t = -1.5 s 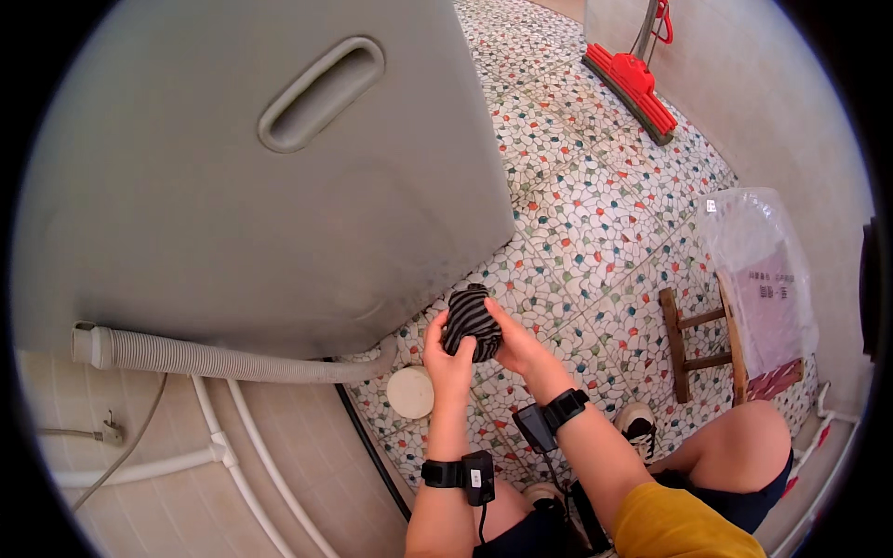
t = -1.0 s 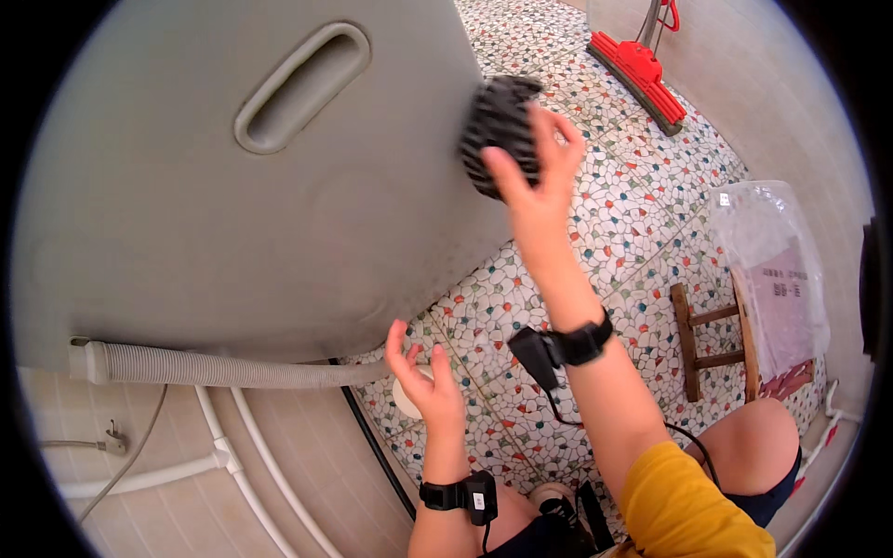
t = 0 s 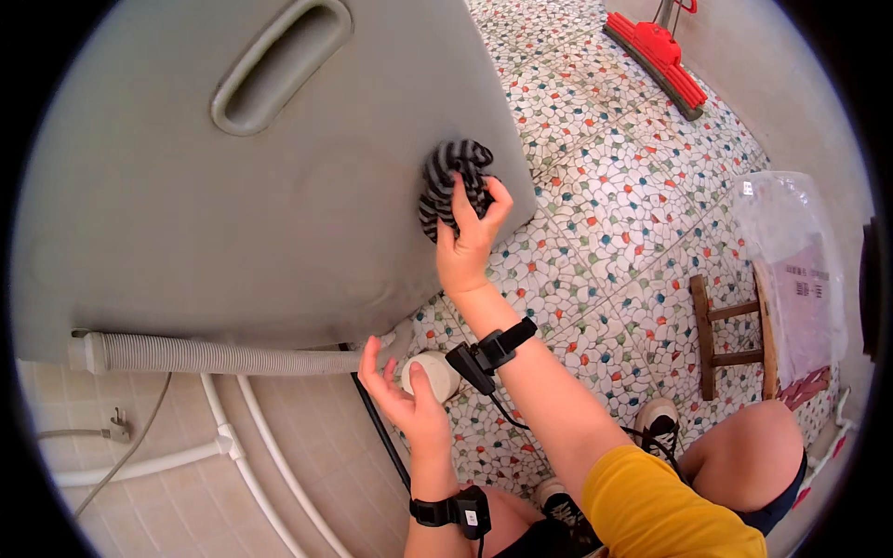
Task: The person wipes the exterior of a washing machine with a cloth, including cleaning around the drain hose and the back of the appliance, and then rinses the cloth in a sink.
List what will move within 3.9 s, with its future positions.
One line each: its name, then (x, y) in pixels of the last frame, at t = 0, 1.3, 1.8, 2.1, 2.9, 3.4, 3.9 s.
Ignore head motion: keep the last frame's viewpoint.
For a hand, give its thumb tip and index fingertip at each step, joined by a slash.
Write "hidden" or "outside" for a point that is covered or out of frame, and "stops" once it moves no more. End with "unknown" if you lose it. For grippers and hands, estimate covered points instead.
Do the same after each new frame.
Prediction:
black and grey striped cloth: (453, 186) (386, 191) (460, 280) (368, 263) (430, 345) (517, 271) (443, 285)
left hand: (414, 366)/(373, 342) (398, 392)/(357, 368) (404, 394)/(362, 370) (384, 402)/(344, 382) (428, 353)/(396, 339) (451, 368)/(429, 345) (438, 393)/(425, 365)
right hand: (445, 220)/(450, 176) (418, 238)/(366, 216) (471, 298)/(450, 286) (387, 284)/(341, 271) (442, 325)/(430, 304) (527, 264)/(544, 235) (438, 297)/(443, 266)

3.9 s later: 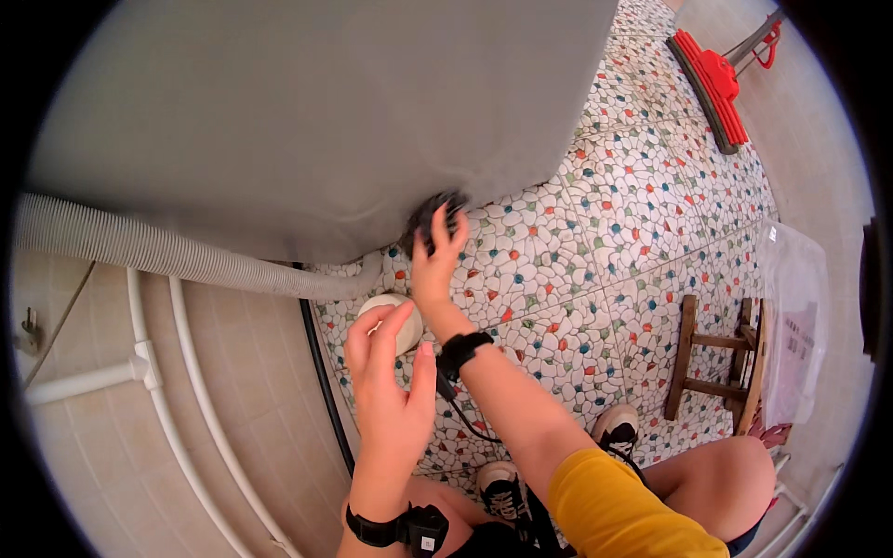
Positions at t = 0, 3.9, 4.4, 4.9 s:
black and grey striped cloth: (434, 222) (487, 227) (433, 247) (466, 255)
right hand: (423, 234)/(441, 200) (489, 230)/(517, 210) (439, 256)/(454, 228) (490, 245)/(495, 241)

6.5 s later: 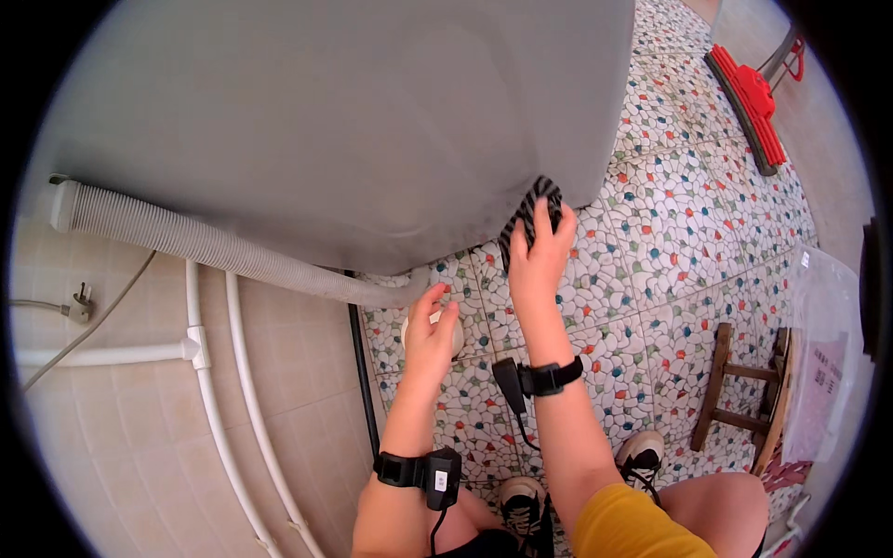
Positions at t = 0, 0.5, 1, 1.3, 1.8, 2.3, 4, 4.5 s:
black and grey striped cloth: (530, 216) (509, 212) (486, 219) (542, 201) (501, 212) (519, 202) (568, 206) (558, 215)
left hand: (454, 304)/(444, 288) (442, 303)/(436, 286) (436, 297)/(432, 281) (427, 305)/(424, 287) (421, 306)/(419, 289) (423, 304)/(421, 288) (434, 323)/(430, 303) (414, 334)/(410, 309)
right hand: (521, 225)/(539, 200) (497, 228)/(515, 201) (472, 254)/(483, 217) (529, 213)/(554, 190) (486, 234)/(506, 204) (504, 216)/(529, 191) (548, 216)/(579, 203) (549, 213)/(580, 204)

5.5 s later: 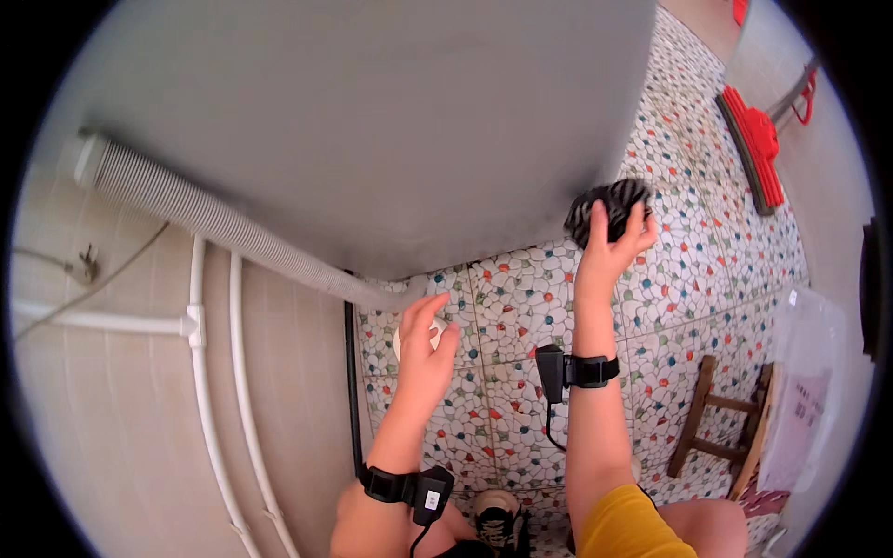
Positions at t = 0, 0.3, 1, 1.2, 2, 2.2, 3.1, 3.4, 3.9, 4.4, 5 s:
black and grey striped cloth: (607, 212) (529, 200) (415, 233) (303, 109) (441, 303) (331, 318) (226, 227) (148, 177) (46, 163) (60, 169) (66, 158)
left hand: (457, 327)/(450, 298) (435, 333)/(425, 306) (419, 283)/(415, 252) (427, 292)/(427, 267) (324, 321)/(328, 310) (321, 310)/(306, 292) (253, 234)/(203, 210) (169, 179)/(138, 148) unknown
right hand: (590, 211)/(625, 198) (511, 209)/(518, 191) (427, 243)/(408, 203) (337, 147)/(299, 136) (448, 306)/(434, 292) (339, 323)/(325, 293) (347, 117)/(321, 98) (330, 86)/(298, 73) (314, 58)/(277, 55) unknown

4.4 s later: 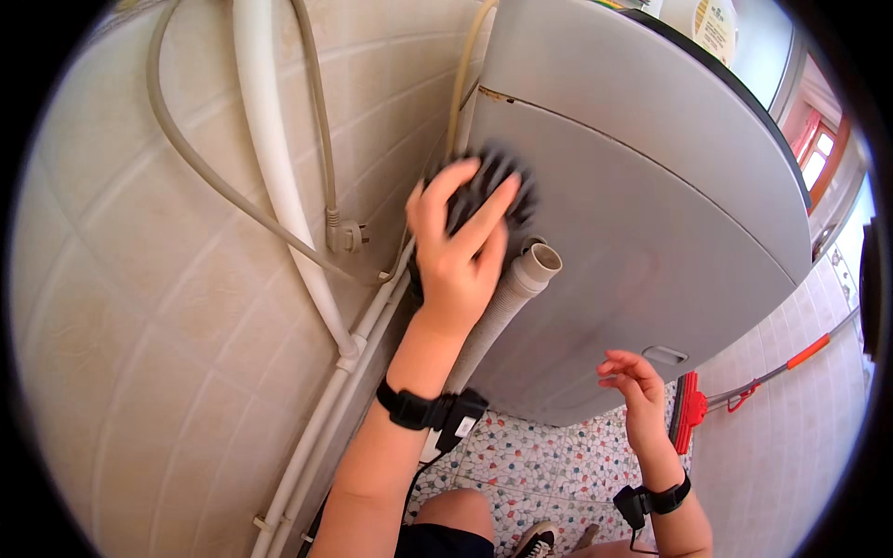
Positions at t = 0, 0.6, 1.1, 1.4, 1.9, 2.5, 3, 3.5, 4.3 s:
black and grey striped cloth: (487, 202) (511, 221) (494, 178) (482, 169) (430, 311) (461, 299) (424, 355) (431, 345) (435, 371)
left hand: (494, 215)/(513, 185) (520, 235)/(559, 215) (495, 181)/(513, 149) (487, 182)/(493, 134) (436, 321)/(430, 295) (463, 315)/(480, 300) (425, 366)/(430, 345) (435, 353)/(429, 333) (439, 383)/(444, 373)

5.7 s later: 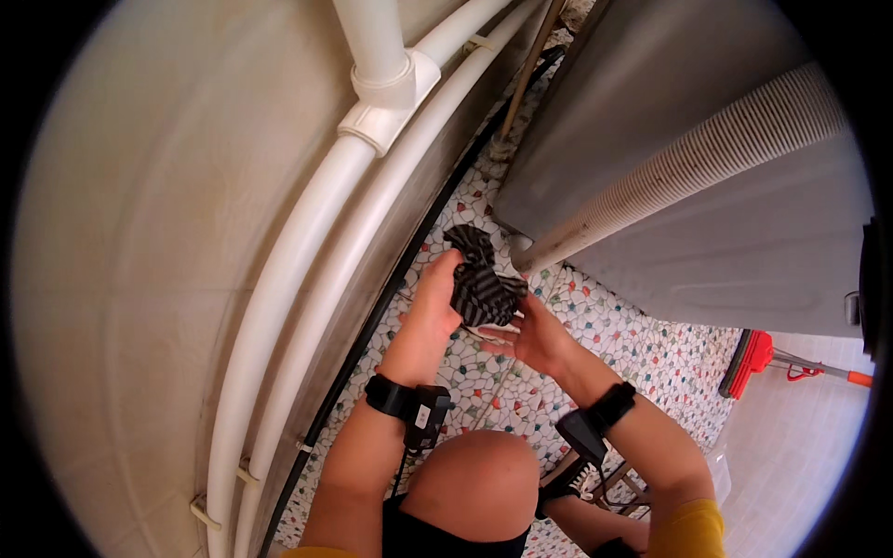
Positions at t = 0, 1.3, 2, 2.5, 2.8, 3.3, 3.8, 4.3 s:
black and grey striped cloth: (481, 282) (500, 251) (468, 227) (524, 312) (551, 342) (613, 330) (624, 271) (533, 205)
grey corrugated drain hose: (670, 177) (670, 177) (670, 177) (670, 177) (670, 177) (698, 34) (591, 127) (428, 550)
left hand: (457, 247)/(470, 244) (516, 239)/(503, 224) (456, 210)/(447, 209) (522, 273)/(516, 282) (597, 250)/(582, 235) unknown
right hand: (522, 290)/(494, 297) (534, 303)/(517, 292) (536, 304)/(520, 297) (528, 292)/(516, 290) (555, 329)/(538, 326) (622, 322)/(598, 299) (635, 301)/(641, 265) (525, 240)/(522, 222)

